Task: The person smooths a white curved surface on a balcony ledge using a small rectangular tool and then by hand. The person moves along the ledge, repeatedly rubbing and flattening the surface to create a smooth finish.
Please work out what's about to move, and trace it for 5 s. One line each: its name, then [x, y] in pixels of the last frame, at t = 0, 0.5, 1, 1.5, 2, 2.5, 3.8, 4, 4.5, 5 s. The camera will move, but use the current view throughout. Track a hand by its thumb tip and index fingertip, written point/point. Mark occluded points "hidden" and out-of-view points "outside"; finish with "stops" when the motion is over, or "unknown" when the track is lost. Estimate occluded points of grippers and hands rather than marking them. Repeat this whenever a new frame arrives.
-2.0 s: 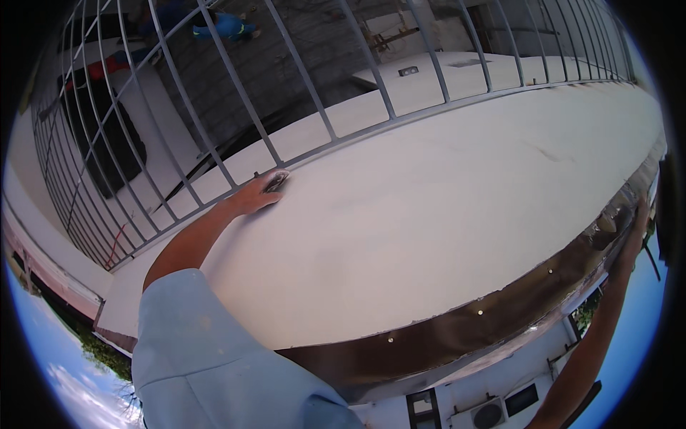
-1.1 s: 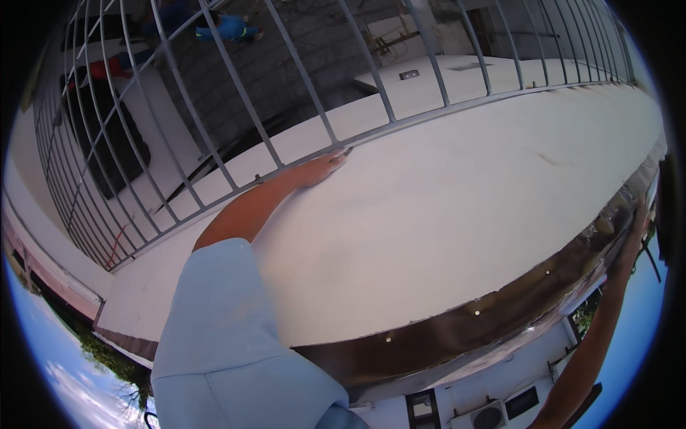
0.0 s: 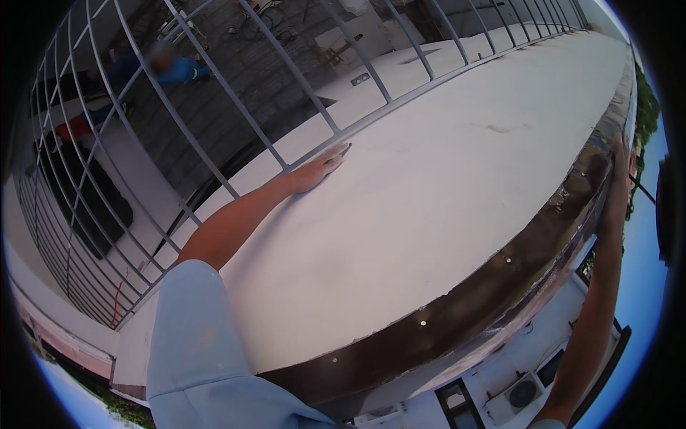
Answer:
small dark rectangular sandpaper piece: [339, 151] [316, 170] [378, 151] [272, 196] [424, 110] hidden [449, 115] [440, 127] [297, 186] [274, 196]
left hand: [341, 157]/[345, 145] [316, 177]/[317, 166] [374, 161]/[382, 145] [280, 197]/[282, 185] [424, 116]/[424, 107] [239, 236]/[242, 224] [447, 123]/[449, 110] [436, 136]/[440, 121] [299, 195]/[305, 178] [279, 200]/[282, 189]

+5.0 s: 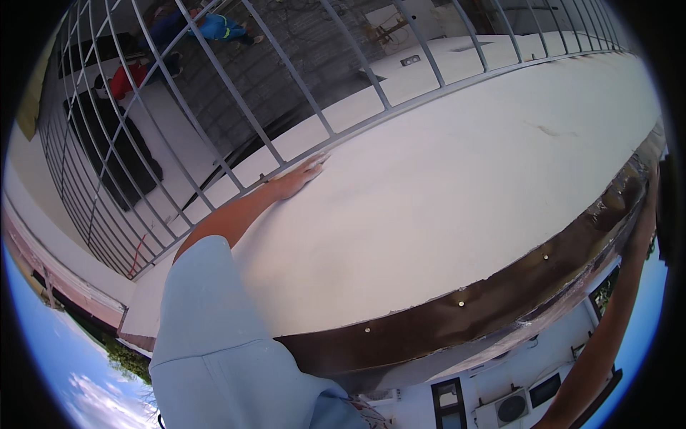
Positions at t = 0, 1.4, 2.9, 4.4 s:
left hand: [323, 167]/[326, 156] [345, 153]/[346, 144] [570, 125]/[571, 111] [528, 171]/[509, 160]
right hand: [652, 178]/[650, 164] [657, 174]/[653, 159] [644, 169]/[649, 150] [656, 180]/[664, 183]

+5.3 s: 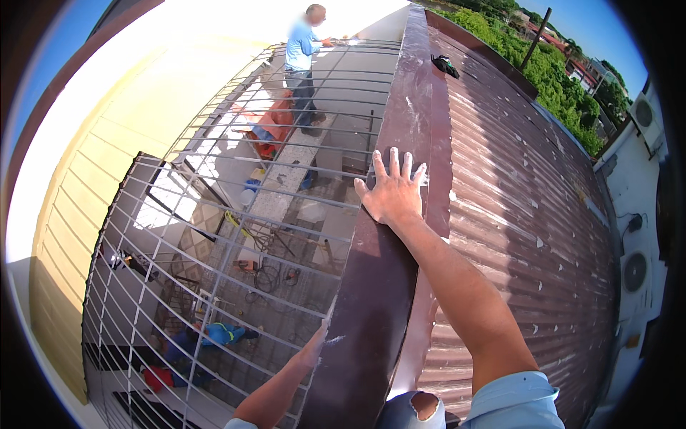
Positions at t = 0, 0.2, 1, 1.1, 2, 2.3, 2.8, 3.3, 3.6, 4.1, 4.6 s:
small dark rectangular sandpaper piece: hidden hidden [331, 314] [335, 277] [356, 218] [360, 226] [357, 235] [349, 264] [325, 343] [330, 325] [329, 323]
left hand: [341, 302]/[362, 299] [350, 270]/[373, 264] [321, 325]/[340, 296] [327, 289]/[345, 262] [347, 227]/[362, 209] [348, 227]/[363, 208] [349, 245]/[360, 223] [342, 278]/[357, 249] [316, 361]/[340, 327] [321, 352]/[342, 318] [320, 354]/[339, 315]

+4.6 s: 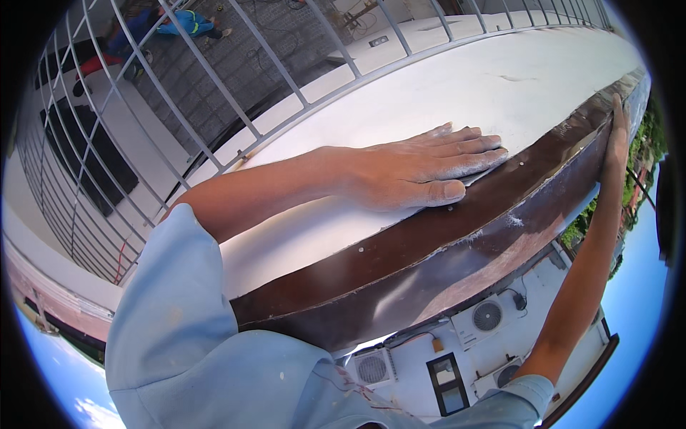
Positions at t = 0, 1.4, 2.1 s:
small dark rectangular sandpaper piece: [479, 166] [335, 226] [403, 208]
left hand: [435, 208]/[479, 157] [297, 279]/[354, 250] [369, 269]/[424, 209]

